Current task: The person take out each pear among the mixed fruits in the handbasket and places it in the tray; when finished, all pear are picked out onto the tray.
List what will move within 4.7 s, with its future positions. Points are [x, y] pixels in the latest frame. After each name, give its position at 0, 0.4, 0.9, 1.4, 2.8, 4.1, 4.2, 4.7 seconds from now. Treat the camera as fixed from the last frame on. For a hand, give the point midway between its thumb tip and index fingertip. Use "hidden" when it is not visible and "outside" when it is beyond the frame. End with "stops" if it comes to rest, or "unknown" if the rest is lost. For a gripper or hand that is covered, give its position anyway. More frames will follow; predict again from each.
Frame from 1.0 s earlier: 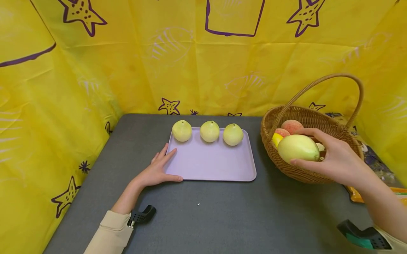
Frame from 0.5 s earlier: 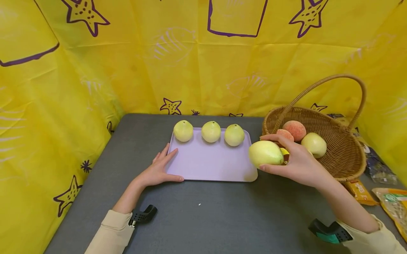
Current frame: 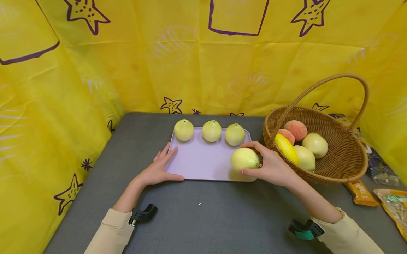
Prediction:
pale yellow-green pear: [245, 160] [229, 163] [213, 163] [197, 161] [181, 159] stops
right hand: [239, 160] [224, 161] [208, 161] [193, 157] [177, 156] [213, 166] [217, 166] [241, 166]

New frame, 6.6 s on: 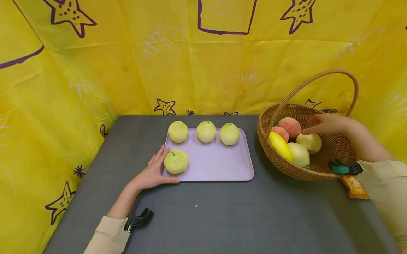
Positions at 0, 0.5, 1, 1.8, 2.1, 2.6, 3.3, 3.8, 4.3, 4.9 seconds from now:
pale yellow-green pear: [309, 142] [309, 141] [309, 141] [314, 134] [312, 132] [304, 133] [295, 138] [278, 142] [254, 149] [231, 156]
right hand: [307, 127] [308, 137] [307, 138] [312, 129] [310, 130] [303, 130] [296, 134] [278, 141] [253, 148] [229, 157]

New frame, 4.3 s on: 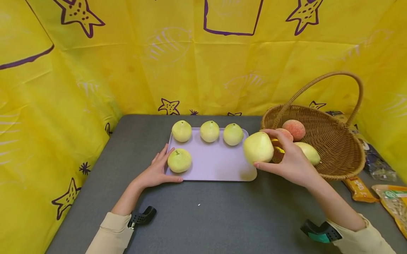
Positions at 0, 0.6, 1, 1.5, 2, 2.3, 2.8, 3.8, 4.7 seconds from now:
pale yellow-green pear: [258, 149] [234, 156] [223, 159] [214, 161] [210, 161] stops
right hand: [257, 148] [232, 156] [221, 160] [211, 161] [207, 162] [205, 163] [204, 163] [219, 160] [251, 158]

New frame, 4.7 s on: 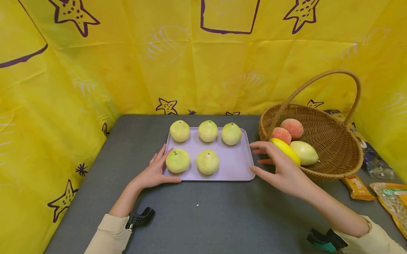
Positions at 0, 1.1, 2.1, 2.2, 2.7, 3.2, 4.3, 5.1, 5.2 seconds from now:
pale yellow-green pear: [304, 153] [304, 153] [304, 153] [304, 153] [304, 153] [304, 153] [309, 148] [304, 143] [303, 142]
right hand: [249, 158] [281, 146] [299, 142] [301, 143] [303, 142] [300, 152] [303, 149] [301, 142] [300, 140]

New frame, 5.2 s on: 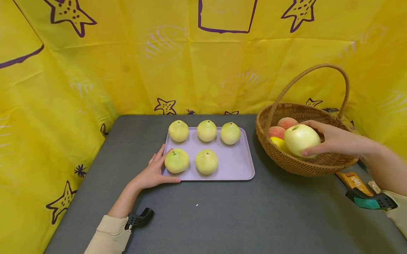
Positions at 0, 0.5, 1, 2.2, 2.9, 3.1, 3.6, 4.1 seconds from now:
pale yellow-green pear: [302, 141] [291, 137] [267, 148] [239, 162] [240, 161] [240, 161] [238, 161] hidden
right hand: [299, 139] [289, 133] [265, 145] [236, 160] stops

